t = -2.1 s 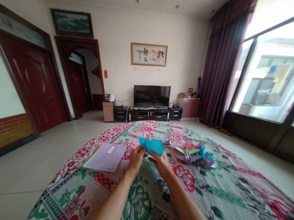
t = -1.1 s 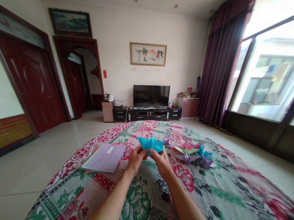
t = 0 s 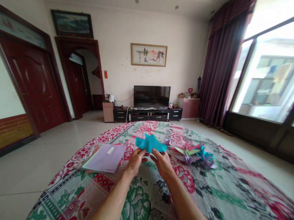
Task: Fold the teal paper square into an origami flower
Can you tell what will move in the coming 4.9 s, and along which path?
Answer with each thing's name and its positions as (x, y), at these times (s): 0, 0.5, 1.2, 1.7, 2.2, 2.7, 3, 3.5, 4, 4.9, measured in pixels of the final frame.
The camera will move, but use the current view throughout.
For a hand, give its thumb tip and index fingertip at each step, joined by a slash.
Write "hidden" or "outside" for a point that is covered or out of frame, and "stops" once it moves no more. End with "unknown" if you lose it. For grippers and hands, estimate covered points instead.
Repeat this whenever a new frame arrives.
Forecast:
left hand: (147, 149)/(149, 150) (147, 149)/(145, 155) (147, 148)/(144, 151) (147, 147)/(146, 152) (147, 146)/(144, 141) (148, 146)/(147, 149) (148, 147)/(149, 149) (147, 145)/(145, 145) (148, 146)/(149, 147) (146, 145)/(146, 144)

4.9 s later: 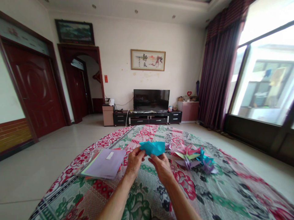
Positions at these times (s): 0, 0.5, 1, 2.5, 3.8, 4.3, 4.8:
left hand: (145, 150)/(146, 149) (146, 151)/(146, 153) (148, 155)/(150, 151) (145, 156)/(150, 153) (149, 158)/(152, 154) (149, 156)/(149, 153) (153, 157)/(146, 144)
right hand: (152, 154)/(153, 148) (153, 155)/(154, 152) (153, 155)/(153, 152) (155, 153)/(155, 147) (155, 155)/(152, 148) (157, 147)/(154, 148) (156, 153)/(151, 150)

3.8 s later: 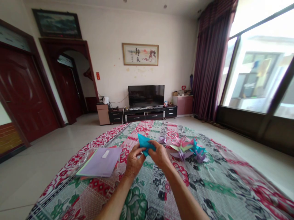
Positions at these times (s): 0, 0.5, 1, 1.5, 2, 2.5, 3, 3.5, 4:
teal origami paper: (145, 144) (147, 146) (146, 148) (146, 148) (136, 141) (141, 146) (148, 150) (147, 148) (145, 145)
left hand: (145, 153)/(147, 149) (145, 151)/(144, 148) (147, 152)/(141, 140) (144, 149)/(139, 140) (132, 145)/(131, 145) (137, 150)/(135, 146) (143, 152)/(142, 146) (142, 152)/(143, 146) (144, 153)/(144, 149)
right hand: (150, 150)/(147, 143) (152, 142)/(149, 143) (150, 148)/(146, 145) (154, 138)/(148, 138) (146, 151)/(150, 143) (152, 149)/(147, 149) (146, 156)/(148, 155) (148, 154)/(149, 152) (149, 146)/(149, 144)

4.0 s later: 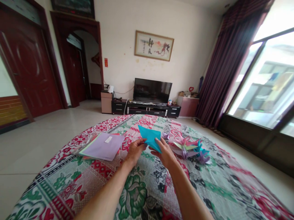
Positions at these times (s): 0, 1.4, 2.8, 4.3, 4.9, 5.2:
left hand: (149, 145)/(148, 140) (148, 143)/(149, 143) (143, 141)/(143, 143) unknown
right hand: (155, 139)/(154, 137) (150, 141)/(153, 137) (155, 146)/(155, 141) (165, 135)/(165, 135) (152, 139)/(154, 141) (152, 139)/(155, 143)

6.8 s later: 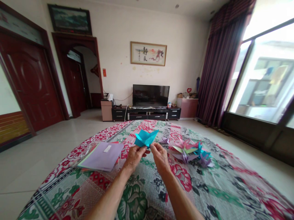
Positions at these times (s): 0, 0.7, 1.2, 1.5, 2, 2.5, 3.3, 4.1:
right hand: (151, 144)/(150, 148) (152, 143)/(150, 147) (151, 148)/(150, 147) (151, 145)/(151, 146) (152, 144)/(153, 147) (149, 146)/(152, 147) (150, 145)/(152, 147) (151, 143)/(154, 143)

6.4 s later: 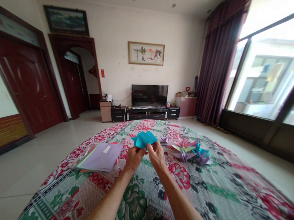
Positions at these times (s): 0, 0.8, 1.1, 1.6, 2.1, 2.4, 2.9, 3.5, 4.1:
left hand: (146, 148)/(145, 152) (143, 146)/(143, 149) (141, 147)/(141, 149) (142, 148)/(142, 151) (141, 146)/(141, 150) (141, 146)/(142, 149) (143, 146)/(143, 149) (140, 144)/(140, 146) (139, 143)/(140, 144)
right hand: (149, 144)/(149, 143) (148, 144)/(150, 139) (147, 149)/(148, 149) (149, 147)/(151, 150) (148, 143)/(152, 136) (147, 143)/(152, 134) (147, 143)/(148, 138) stops

